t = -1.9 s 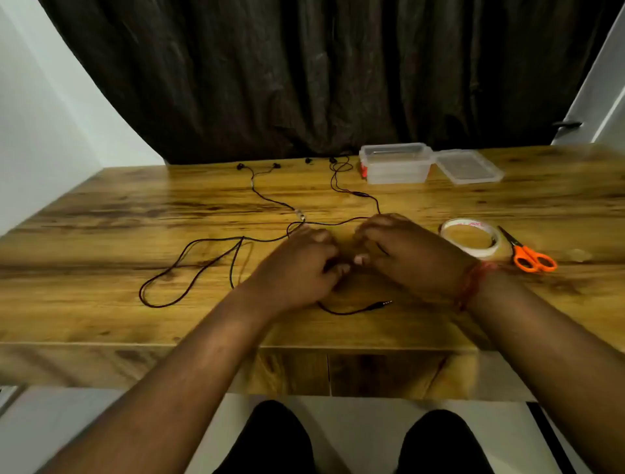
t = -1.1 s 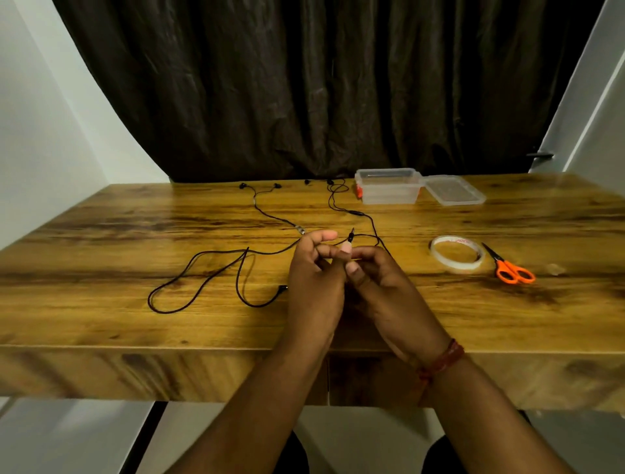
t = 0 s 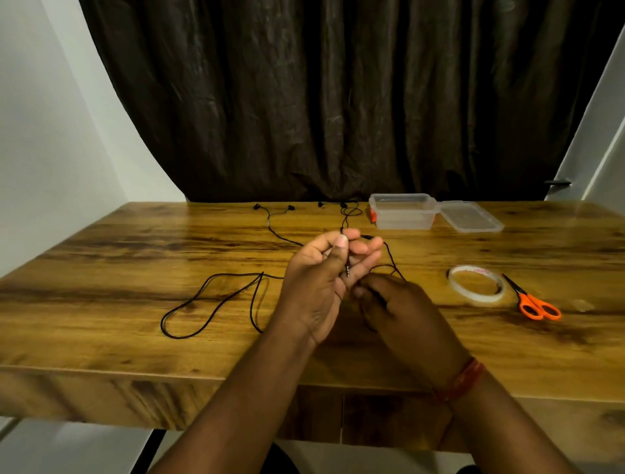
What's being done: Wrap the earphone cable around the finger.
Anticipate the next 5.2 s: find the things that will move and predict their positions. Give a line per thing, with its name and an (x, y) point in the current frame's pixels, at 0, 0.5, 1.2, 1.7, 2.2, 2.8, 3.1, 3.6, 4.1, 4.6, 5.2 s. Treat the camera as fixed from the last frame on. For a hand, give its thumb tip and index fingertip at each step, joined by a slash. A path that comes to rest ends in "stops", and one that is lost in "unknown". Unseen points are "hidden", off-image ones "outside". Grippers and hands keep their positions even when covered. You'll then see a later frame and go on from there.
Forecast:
black wired earphones: (359, 260) (364, 282) (371, 252) (352, 249) (350, 265) (359, 250) (376, 278) (348, 251) (366, 279) (352, 252) (365, 284)
left hand: (342, 239)/(358, 235) (358, 276)/(377, 282) (368, 238)/(378, 229) (352, 250)/(365, 243) (344, 252)/(364, 249) (359, 244)/(373, 236) (370, 270)/(391, 273) (347, 236)/(360, 227) (361, 265)/(380, 276) (349, 237)/(363, 227) (358, 266)/(381, 271)
right hand: (357, 294)/(349, 295) (370, 244)/(369, 249) (376, 272)/(369, 279) (353, 261)/(351, 264) (353, 241)/(350, 247) (371, 272)/(368, 273) (375, 241)/(378, 244) (352, 296)/(348, 295) (372, 248)/(368, 251) (353, 290)/(348, 291) (370, 252)/(368, 255)

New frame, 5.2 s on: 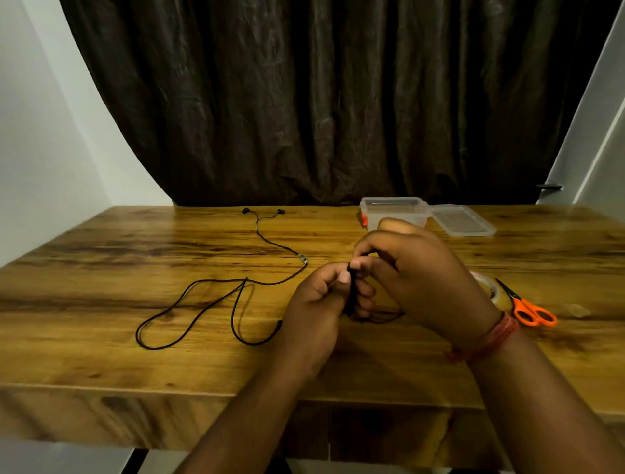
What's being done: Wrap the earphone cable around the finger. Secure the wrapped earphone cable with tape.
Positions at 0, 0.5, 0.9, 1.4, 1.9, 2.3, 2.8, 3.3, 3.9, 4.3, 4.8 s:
black wired earphones: (352, 290) (338, 261) (338, 268) (349, 288) (328, 255) (339, 267) (346, 309) (353, 306) (346, 271) (331, 261) (334, 263)
roll of clear tape: (483, 286) (483, 286) (483, 286) (483, 286) (483, 286) (483, 286) (483, 286) (483, 286) (449, 286) (384, 270) (371, 269)
left hand: (345, 271)/(368, 276) (332, 240)/(355, 239) (334, 248)/(352, 254) (345, 264)/(366, 274) (319, 231)/(339, 229) (337, 259)/(355, 261) (344, 291)/(362, 299) (356, 288)/(365, 301) (343, 263)/(354, 272) (339, 259)/(346, 264) (348, 260)/(345, 258)
right hand: (357, 256)/(354, 259) (346, 294)/(335, 293) (338, 281)/(332, 285) (361, 246)/(361, 254) (336, 309)/(327, 307) (345, 297)/(342, 291) (354, 290)/(348, 286) (356, 281)/(342, 272) (446, 300)/(447, 302) (383, 278)/(378, 272) (368, 282)/(364, 269)

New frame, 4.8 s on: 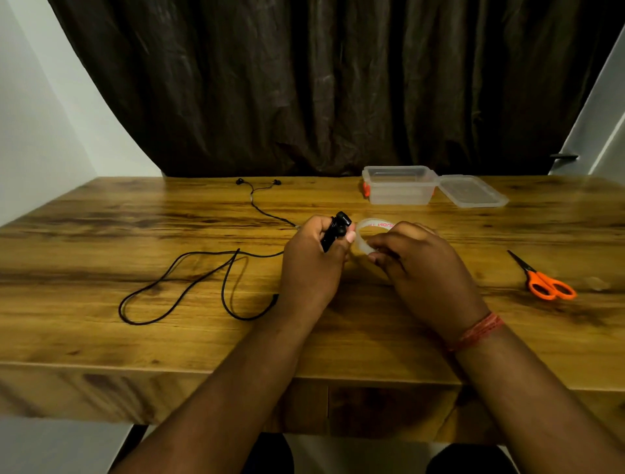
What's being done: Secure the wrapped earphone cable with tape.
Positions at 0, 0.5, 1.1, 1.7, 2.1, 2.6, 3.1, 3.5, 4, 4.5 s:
black wired earphones: (335, 232) (318, 233) (334, 236) (340, 240) (335, 240) (341, 248) (348, 238) (355, 234) (363, 236) (339, 229)
roll of clear tape: (377, 237) (377, 241) (380, 253) (390, 249) (385, 249) (389, 261) (400, 265) stops
left hand: (350, 228)/(347, 227) (333, 226)/(337, 230) (366, 247)/(353, 229) (370, 245)/(360, 235) (366, 241)/(354, 236) (339, 235)/(354, 229) (349, 230)/(366, 228) (352, 230)/(367, 232) (365, 241)/(382, 243) (330, 210)/(344, 201)
right hand: (373, 252)/(368, 239) (376, 247)/(372, 240) (375, 248)/(365, 244) (388, 240)/(384, 241) (387, 240)/(385, 240) (394, 270)/(388, 270) (354, 245)/(354, 239) (384, 229)/(384, 223) (370, 205)/(371, 201) (356, 252)/(338, 254)

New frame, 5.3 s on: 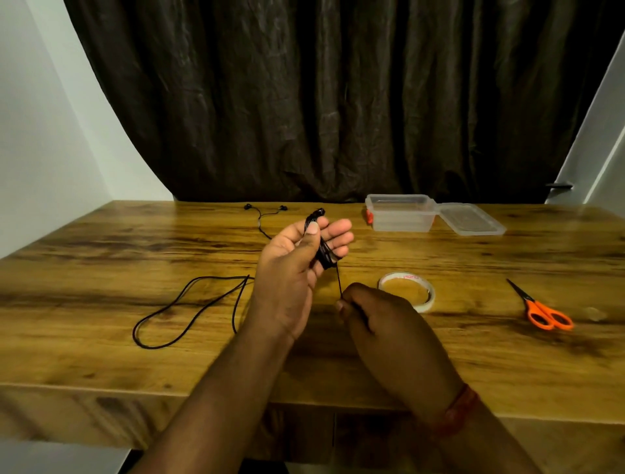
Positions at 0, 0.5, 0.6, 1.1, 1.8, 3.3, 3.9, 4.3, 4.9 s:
black wired earphones: (321, 244) (357, 286) (357, 285) (354, 293) (352, 299) (339, 291) (319, 272) (326, 276) (325, 276)
roll of clear tape: (406, 292) (406, 292) (406, 292) hidden hidden (405, 295) (372, 298) (379, 296) (378, 297)
left hand: (315, 226)/(329, 217) (354, 269)/(371, 284) (353, 267)/(370, 284) (353, 277)/(368, 291) (355, 279)/(369, 292) (334, 271)/(347, 274) (345, 270)/(341, 266) (355, 277)/(346, 271) (355, 277)/(347, 273)
right hand: (338, 303)/(340, 315) (365, 264)/(368, 265) (363, 265)/(365, 266) (371, 278)/(361, 275) (369, 288)/(348, 266) (400, 301)/(392, 292) (374, 295)/(363, 282) (382, 293)/(369, 280) (389, 293)/(373, 284)

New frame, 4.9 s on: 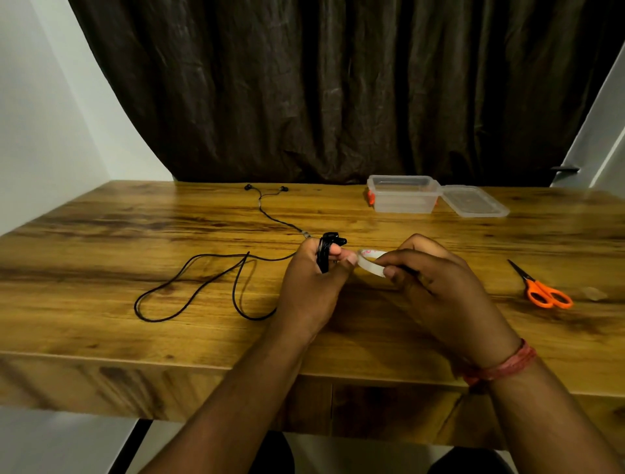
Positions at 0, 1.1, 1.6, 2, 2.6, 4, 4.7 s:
black wired earphones: (326, 251) (325, 247) (323, 243) (339, 240) (339, 233) (344, 241) (337, 245)
roll of clear tape: (379, 264) (395, 261) (417, 256) (415, 247) (406, 245) (394, 257) (391, 258)
orange-handled scissors: (540, 289) (540, 289) (540, 289) (540, 289) (540, 289) (491, 285) (359, 292)
left hand: (356, 253)/(348, 249) (345, 246)/(347, 241) (334, 241)/(331, 237) (348, 235)/(344, 232) (345, 227)/(347, 224) (353, 242)/(355, 240) (353, 248)/(352, 245)
right hand: (389, 268)/(374, 259) (425, 261)/(409, 264) (461, 253)/(440, 252) (446, 251)/(436, 248) (428, 258)/(422, 251) (482, 295)/(496, 294) (346, 316)/(348, 295)

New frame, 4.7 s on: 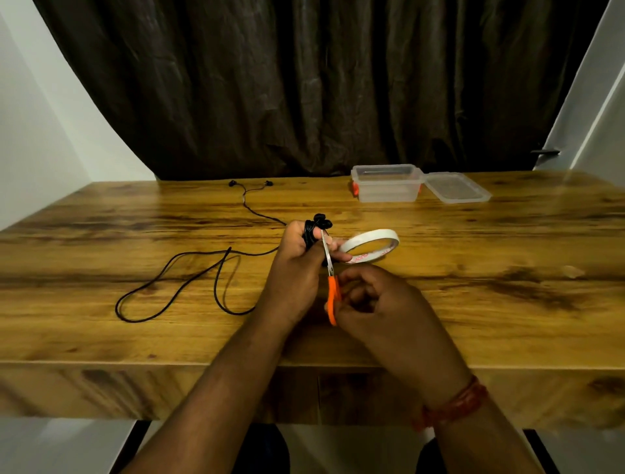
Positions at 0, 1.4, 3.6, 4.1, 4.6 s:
roll of clear tape: (369, 246) (365, 237) (364, 243) (372, 255) (431, 254)
orange-handled scissors: (332, 281) (343, 271) hidden hidden hidden
left hand: (332, 238)/(330, 235) (315, 231)/(314, 226) (316, 237)/(317, 232) stops
right hand: (324, 306)/(326, 285) (339, 282)/(331, 280) unknown

